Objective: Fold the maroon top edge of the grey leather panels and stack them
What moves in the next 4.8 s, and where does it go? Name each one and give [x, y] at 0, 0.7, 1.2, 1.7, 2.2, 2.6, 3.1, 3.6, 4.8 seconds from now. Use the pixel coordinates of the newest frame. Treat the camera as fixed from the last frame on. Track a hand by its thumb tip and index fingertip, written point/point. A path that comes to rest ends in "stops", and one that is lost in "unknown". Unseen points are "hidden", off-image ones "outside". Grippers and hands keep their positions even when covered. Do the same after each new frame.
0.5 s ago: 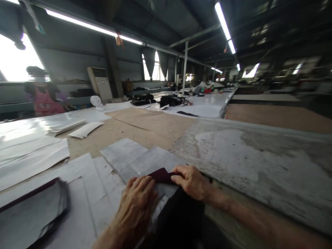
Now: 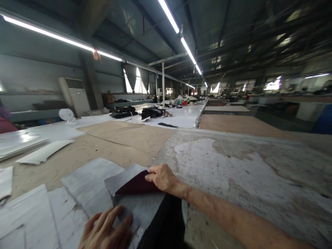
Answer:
grey leather panel with maroon back: [132, 181] [149, 184] hidden hidden hidden hidden hidden hidden hidden
right hand: [145, 173]/[150, 176] [142, 160]/[146, 164] unknown

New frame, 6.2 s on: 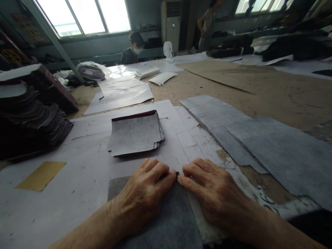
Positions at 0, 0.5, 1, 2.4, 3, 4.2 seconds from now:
grey leather panel with maroon back: [155, 217] [155, 216] [155, 219] [136, 224] [133, 220] [125, 217]
left hand: [167, 179]/[179, 176] [167, 180]/[180, 177] [163, 177]/[174, 172] [124, 182]/[139, 181] [122, 187]/[135, 190] [97, 191]/[112, 190]
right hand: [194, 183]/[180, 186] [193, 183]/[179, 186] [192, 183]/[177, 177] [169, 182]/[155, 177] [145, 186]/[139, 188] [127, 188]/[118, 184]

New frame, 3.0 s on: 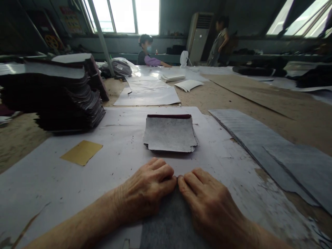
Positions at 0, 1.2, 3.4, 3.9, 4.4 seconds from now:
grey leather panel with maroon back: [179, 217] [174, 212] hidden hidden [189, 164]
left hand: [166, 182]/[176, 189] [141, 180]/[154, 182] [158, 211]/[153, 189] [159, 229]/[145, 223] [155, 133]/[156, 136]
right hand: [193, 187]/[179, 187] [173, 184]/[160, 178] unknown

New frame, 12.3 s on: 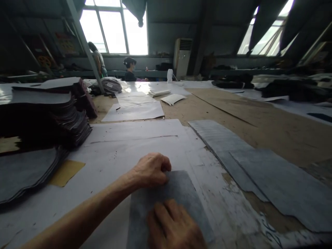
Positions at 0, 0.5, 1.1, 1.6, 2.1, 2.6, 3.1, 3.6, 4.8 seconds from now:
grey leather panel with maroon back: [167, 211] [168, 213] [174, 215] [174, 214] [172, 213] [173, 213] [169, 214] [162, 211] [158, 199]
left hand: [164, 178]/[171, 174] [169, 177]/[181, 177] [173, 179]/[185, 178] [177, 183]/[185, 178] [176, 184]/[186, 180] [167, 180]/[182, 179] [156, 182]/[167, 183] [151, 181]/[162, 183] [135, 207]/[147, 196]
right hand: [161, 218]/[152, 219] [203, 192]/[190, 185] [198, 180]/[188, 176] [199, 182]/[189, 177] [205, 178]/[195, 171] [198, 185]/[186, 182] [192, 187]/[178, 176] [172, 184]/[164, 185] [158, 184]/[140, 178]

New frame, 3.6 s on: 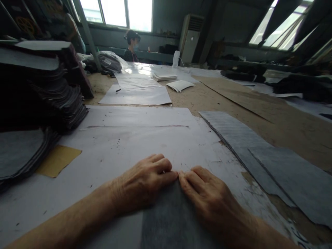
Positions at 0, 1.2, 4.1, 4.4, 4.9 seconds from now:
grey leather panel with maroon back: [179, 216] [176, 204] [169, 180] [154, 156] [163, 150]
left hand: [164, 179]/[176, 182] [149, 213]/[161, 199] [145, 151]/[148, 156] [144, 131]/[144, 134] unknown
right hand: [191, 185]/[178, 183] [173, 183]/[151, 175] [190, 147]/[194, 155] [183, 151]/[180, 152] [178, 163]/[177, 156]

